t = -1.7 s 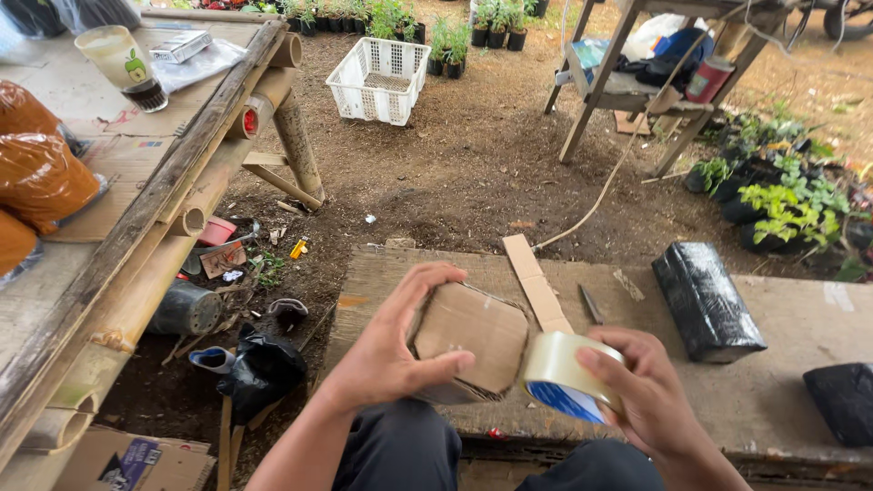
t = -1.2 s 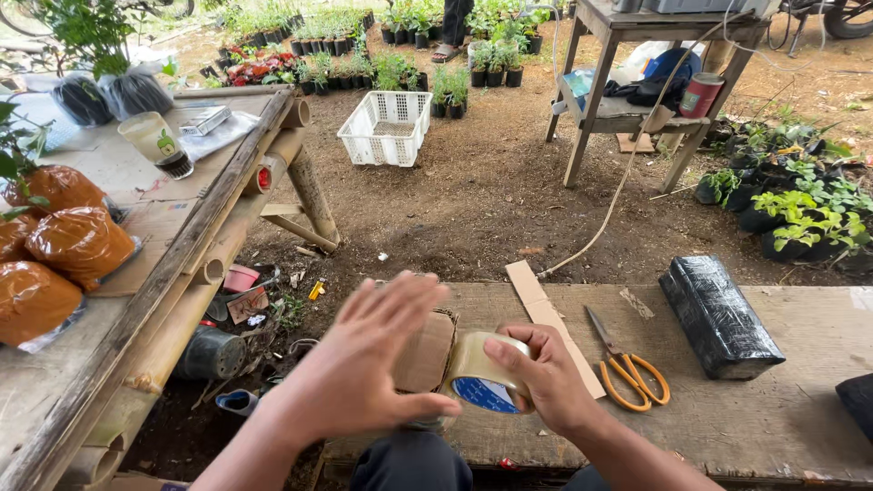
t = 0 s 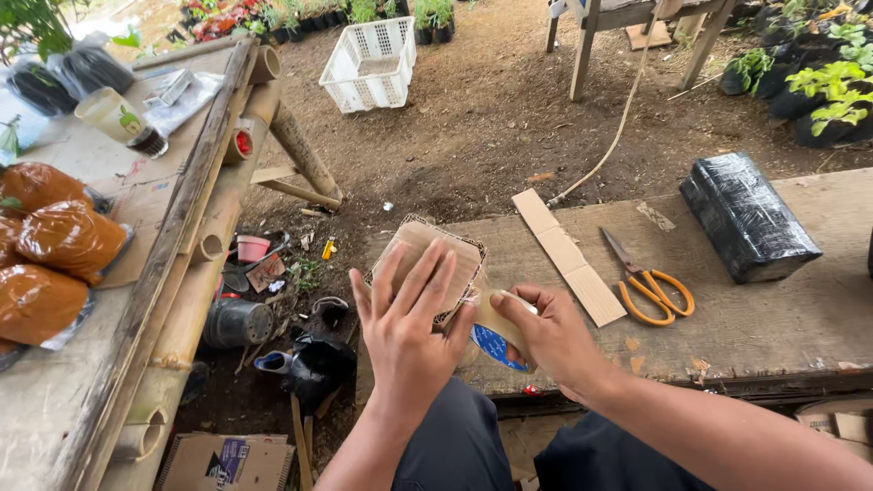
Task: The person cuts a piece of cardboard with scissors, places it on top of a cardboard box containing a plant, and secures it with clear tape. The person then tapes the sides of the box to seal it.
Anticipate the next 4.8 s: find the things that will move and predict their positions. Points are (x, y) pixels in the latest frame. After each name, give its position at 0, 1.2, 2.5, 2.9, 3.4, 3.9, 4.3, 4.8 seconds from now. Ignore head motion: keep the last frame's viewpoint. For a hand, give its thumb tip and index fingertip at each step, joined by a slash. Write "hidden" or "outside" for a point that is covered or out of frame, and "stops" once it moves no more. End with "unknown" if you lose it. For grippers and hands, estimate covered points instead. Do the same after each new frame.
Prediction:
tall cardboard box: (430, 273) (416, 275) (400, 265) (411, 269) (411, 276) (420, 268) (416, 273) (414, 276)
roll of clear tape: (502, 331) (474, 350) (481, 324) (480, 340) (488, 339) (450, 373) stops
left hand: (473, 299)/(450, 255) (437, 306)/(419, 265) (424, 320)/(447, 261) (437, 328)/(457, 267) (444, 348)/(453, 303) (441, 337)/(439, 285) (446, 315)/(361, 236) (390, 294)/(378, 228)
right hand: (495, 297)/(490, 320) (460, 326)/(460, 341) (507, 333)/(504, 335) (502, 331)/(497, 342) (510, 337)/(515, 346) (482, 326)/(480, 212) (451, 325)/(427, 213) (440, 334)/(440, 206)

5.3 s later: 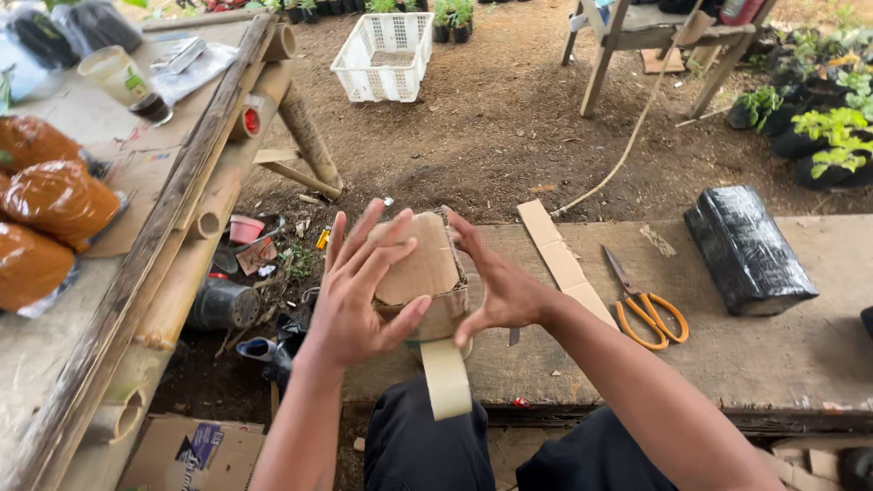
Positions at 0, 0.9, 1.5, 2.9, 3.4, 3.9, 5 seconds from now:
tall cardboard box: (420, 273) (419, 277) (419, 277) (430, 274) (429, 269) (413, 269) (448, 275)
roll of clear tape: (446, 378) (454, 379) (454, 378) (453, 376) (421, 407) (403, 410) (514, 452)
small dark cutter blade: (514, 336) (507, 332) (533, 291) hidden hidden hidden hidden
left hand: (427, 296)/(417, 239) (468, 417)/(432, 366) (486, 409)/(446, 340) (486, 403)/(451, 342) (442, 432)/(413, 340) (420, 428)/(362, 310) (517, 483)/(498, 354)
right hand: (448, 328)/(448, 208) (513, 320)/(511, 318) (555, 311)/(573, 304) (445, 339)/(458, 222) (442, 344)/(446, 228) (423, 337)/(432, 242) (447, 321)/(471, 231)

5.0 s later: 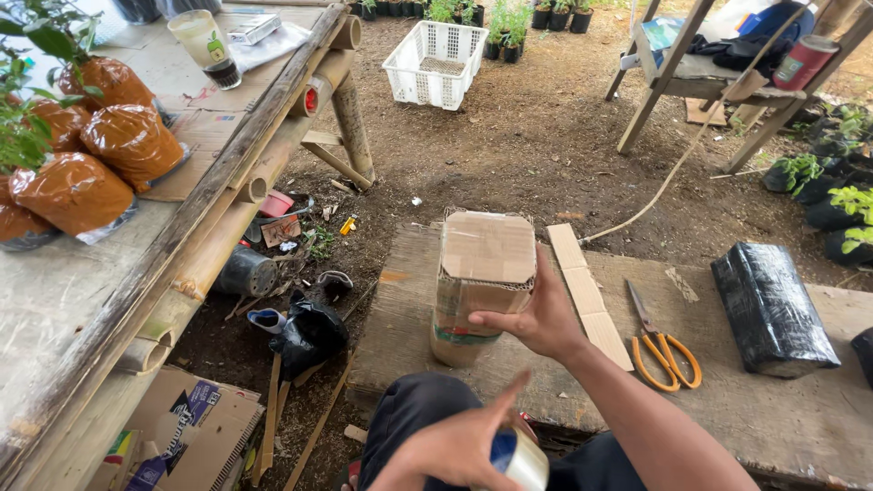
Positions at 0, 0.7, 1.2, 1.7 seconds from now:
tall cardboard box: (482, 277) (500, 262) hidden hidden
roll of clear tape: (518, 461) (430, 404) (367, 364) (367, 364)
left hand: outside/(513, 364) (425, 336)/(416, 291) outside outside
right hand: (474, 322)/(509, 240) (525, 293)/(530, 268) unknown

